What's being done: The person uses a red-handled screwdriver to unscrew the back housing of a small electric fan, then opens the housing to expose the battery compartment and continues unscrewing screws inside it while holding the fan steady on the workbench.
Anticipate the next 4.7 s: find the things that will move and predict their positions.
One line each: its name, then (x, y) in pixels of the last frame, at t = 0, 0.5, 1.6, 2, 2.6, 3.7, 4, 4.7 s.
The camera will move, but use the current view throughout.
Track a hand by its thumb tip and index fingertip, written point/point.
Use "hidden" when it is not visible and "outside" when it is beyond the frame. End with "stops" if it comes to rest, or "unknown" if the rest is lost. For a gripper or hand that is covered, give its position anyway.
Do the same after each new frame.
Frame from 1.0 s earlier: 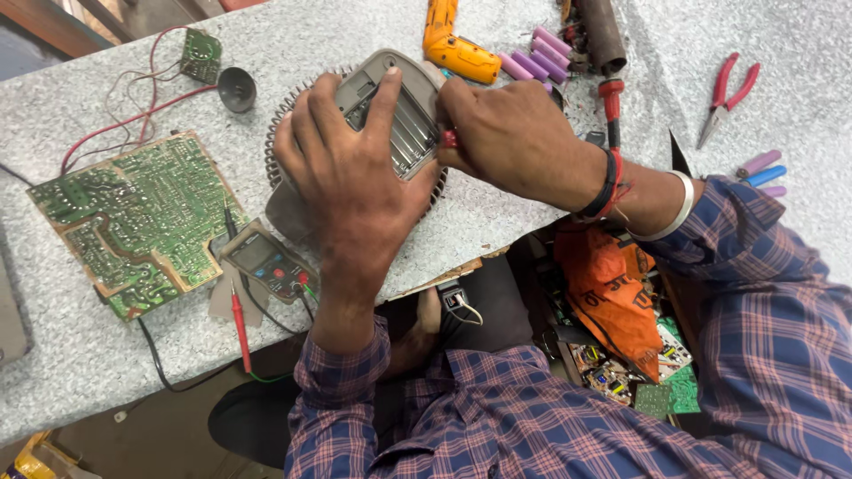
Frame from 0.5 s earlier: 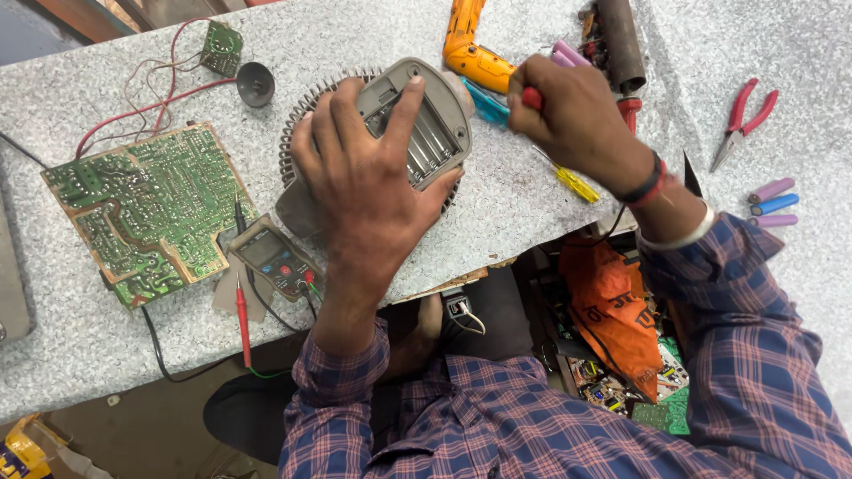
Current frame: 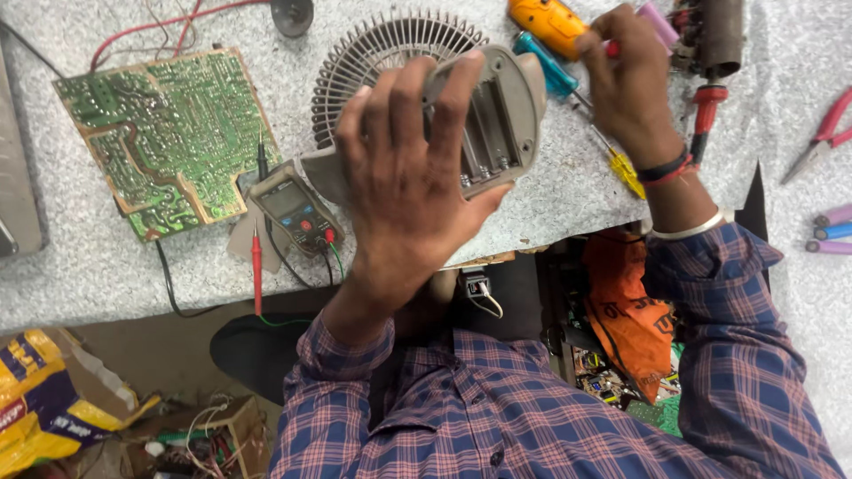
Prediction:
small grey electric fan: (433, 120) (436, 119) (432, 121) (431, 115) (418, 104) (415, 104) (417, 107) (418, 130)
red-handled screwdriver: (612, 49) (641, 58) (600, 177) (576, 153) (566, 118) hidden hidden (606, 119)
left hand: (504, 185)/(467, 63) (517, 199)/(476, 103) (518, 181)/(480, 66) (526, 167)/(474, 47) (517, 147)/(444, 10) (508, 146)/(434, 16) (507, 147)/(440, 19) (505, 211)/(458, 94)
right hand: (584, 39)/(597, 43) (613, 56)/(645, 53) (574, 179)/(612, 150) (546, 161)/(593, 135) (569, 144)/(574, 118) (536, 150)/(546, 110) (549, 139)/(594, 109) (599, 129)/(692, 38)

